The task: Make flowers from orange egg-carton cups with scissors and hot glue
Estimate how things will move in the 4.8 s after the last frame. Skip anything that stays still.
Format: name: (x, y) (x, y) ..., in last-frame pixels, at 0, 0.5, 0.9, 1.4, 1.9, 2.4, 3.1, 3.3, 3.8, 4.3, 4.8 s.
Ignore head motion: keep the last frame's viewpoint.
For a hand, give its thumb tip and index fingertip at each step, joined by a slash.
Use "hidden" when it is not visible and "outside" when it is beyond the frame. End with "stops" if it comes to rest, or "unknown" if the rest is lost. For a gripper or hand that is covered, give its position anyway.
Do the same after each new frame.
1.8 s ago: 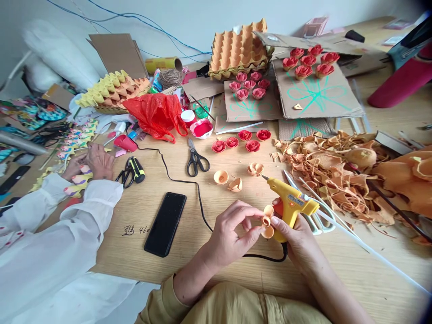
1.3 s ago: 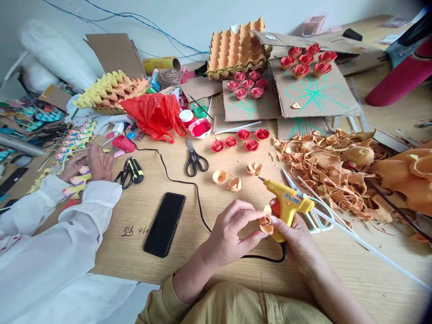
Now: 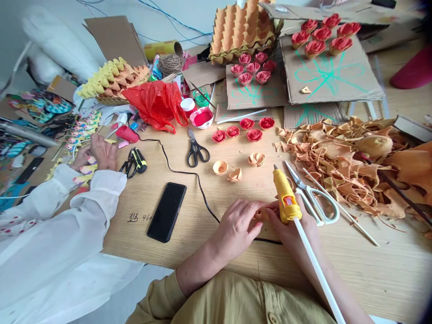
yellow hot glue gun: (286, 198) (283, 199) (282, 200) (282, 199) (292, 197) (292, 196) (292, 197) (292, 197) (293, 197) (297, 195) (300, 198)
left hand: (259, 220)/(267, 208) (256, 218)/(259, 219) (257, 218)/(259, 219) (258, 217)/(258, 216) (257, 215)/(258, 213) (259, 216)/(262, 215) (261, 218)/(263, 219) (260, 219)/(263, 219) (261, 221)/(262, 220) (259, 228)/(267, 218) (258, 225)/(258, 222)
right hand: (268, 209)/(273, 206) (270, 212)/(275, 210) (269, 213)/(275, 208) (269, 213)/(275, 208) (271, 209)/(272, 204) (265, 215)/(268, 209) (263, 217)/(267, 212) (262, 218)/(269, 205) (262, 221)/(272, 202) (267, 217)/(275, 200) (267, 213)/(269, 207)

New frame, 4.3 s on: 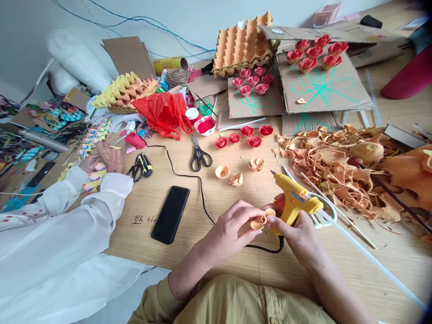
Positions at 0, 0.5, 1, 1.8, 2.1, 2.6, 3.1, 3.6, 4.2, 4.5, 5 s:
yellow hot glue gun: (294, 197) (297, 200) (293, 206) (302, 203) (383, 210) (372, 209) (383, 207) (423, 219) (350, 216) (321, 215) (286, 214)
orange egg-carton rosebud: (262, 220) (258, 220) (254, 222) (239, 192) (231, 182) (225, 183) (298, 217) (291, 160) (338, 146) (279, 181) (233, 185)
left hand: (259, 228)/(266, 219) (258, 226)/(258, 223) (259, 230)/(256, 221) (245, 197)/(237, 190) (237, 186)/(229, 182) (229, 186)/(224, 180) (308, 231)/(304, 213) (305, 159)/(295, 157) (356, 152)/(342, 146) (284, 190)/(284, 181) (240, 192)/(237, 182)
right hand: (266, 217)/(274, 203) (266, 214)/(269, 209) (264, 219)/(264, 216) (275, 213)/(277, 207) (329, 206)/(342, 203) (320, 206)/(329, 203) (330, 208)/(335, 206) (361, 207)/(369, 210) unknown

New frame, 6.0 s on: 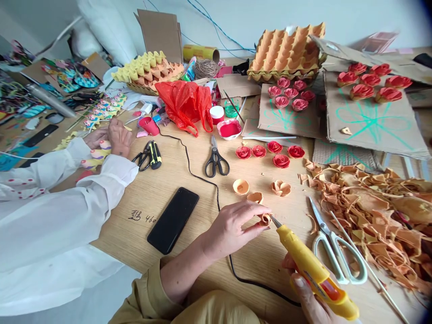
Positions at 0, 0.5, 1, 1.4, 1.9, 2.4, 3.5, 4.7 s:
yellow hot glue gun: (312, 270) (312, 273) (311, 276) (310, 278) (314, 282) (316, 281) (319, 267) (314, 236)
orange egg-carton rosebud: (265, 219) (266, 220) (266, 222) (266, 223) (263, 220) (266, 224) (267, 226) (279, 245)
left hand: (269, 225)/(275, 216) (270, 228)/(274, 217) (271, 230)/(276, 219) (270, 230)/(275, 220) (269, 228)/(270, 217) (272, 232)/(275, 222) (275, 236)/(271, 224) (291, 258)/(283, 243)
right hand: (292, 275)/(287, 275) (295, 276)/(291, 277) (294, 279)/(293, 278) (292, 275)/(292, 282) (294, 277)/(299, 287) (295, 278)/(296, 284) (298, 265)/(300, 274) (288, 248)/(293, 232)

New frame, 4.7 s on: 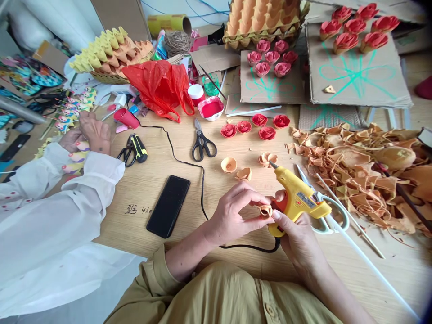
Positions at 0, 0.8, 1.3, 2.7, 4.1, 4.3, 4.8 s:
yellow hot glue gun: (297, 197) (291, 196) (291, 197) (294, 201) (307, 208) (308, 207) (315, 207)
orange egg-carton rosebud: (265, 211) (264, 214) (266, 211) (273, 221) (273, 232) (273, 230) (276, 226)
left hand: (277, 220)/(269, 208) (274, 217)/(267, 212) (277, 218)/(268, 212) (271, 225)/(276, 216) (271, 233)/(275, 227) (272, 231)/(276, 224) (272, 221)/(270, 208)
right hand: (274, 212)/(279, 198) (272, 212)/(274, 202) (273, 211)/(274, 201) (280, 216)/(275, 201) (280, 228)/(277, 218) (280, 226)/(276, 219) (286, 225)/(286, 213)

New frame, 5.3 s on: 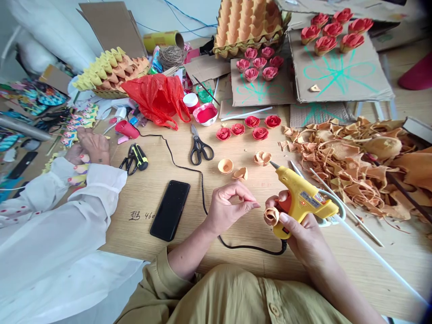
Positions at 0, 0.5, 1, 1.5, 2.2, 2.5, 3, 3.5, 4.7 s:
yellow hot glue gun: (300, 197) (301, 197) (307, 196) (313, 199) (311, 198) (304, 198) (300, 198) (295, 197) (296, 198)
orange egg-carton rosebud: (271, 216) (269, 215) (274, 215) (280, 218) (276, 218) (271, 218) (269, 218) (267, 216) (266, 220)
left hand: (262, 206)/(253, 206) (262, 201)/(248, 202) (256, 191)/(251, 195) (238, 178)/(233, 182) (249, 190)/(239, 187) (257, 201)/(247, 202) (271, 230)/(271, 212) (270, 223)/(270, 213) (277, 234)/(276, 214)
right hand: (279, 212)/(281, 201) (276, 213)/(280, 202) (283, 211)/(286, 201) (288, 215)/(289, 203) (285, 215)/(287, 202) (280, 216)/(283, 204) (276, 214)/(275, 205) (276, 213)/(271, 197) (276, 215)/(272, 199)

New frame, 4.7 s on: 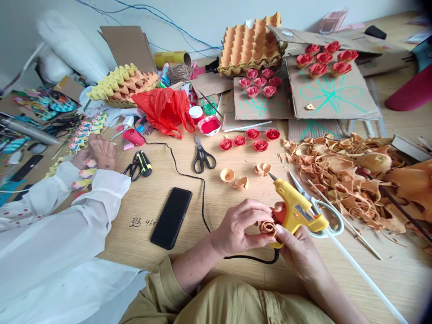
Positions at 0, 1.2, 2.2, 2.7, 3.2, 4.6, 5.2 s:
yellow hot glue gun: (296, 208) (303, 207) (306, 210) (303, 209) (312, 211) (297, 207) (303, 216)
orange egg-carton rosebud: (267, 229) (274, 225) (268, 227) (267, 229) (267, 222) (271, 224) (252, 203)
left hand: (278, 243)/(277, 223) (261, 211)/(249, 213) (278, 250)/(275, 224) (279, 244)/(273, 225) (276, 234)/(271, 219) (274, 234)/(279, 220) (258, 212)/(255, 198)
right hand: (276, 224)/(273, 209) (282, 221)/(282, 212) (275, 226)/(279, 215) (275, 226)/(277, 213) (275, 222)/(281, 212) (280, 220)/(274, 206) (292, 224)/(282, 227)

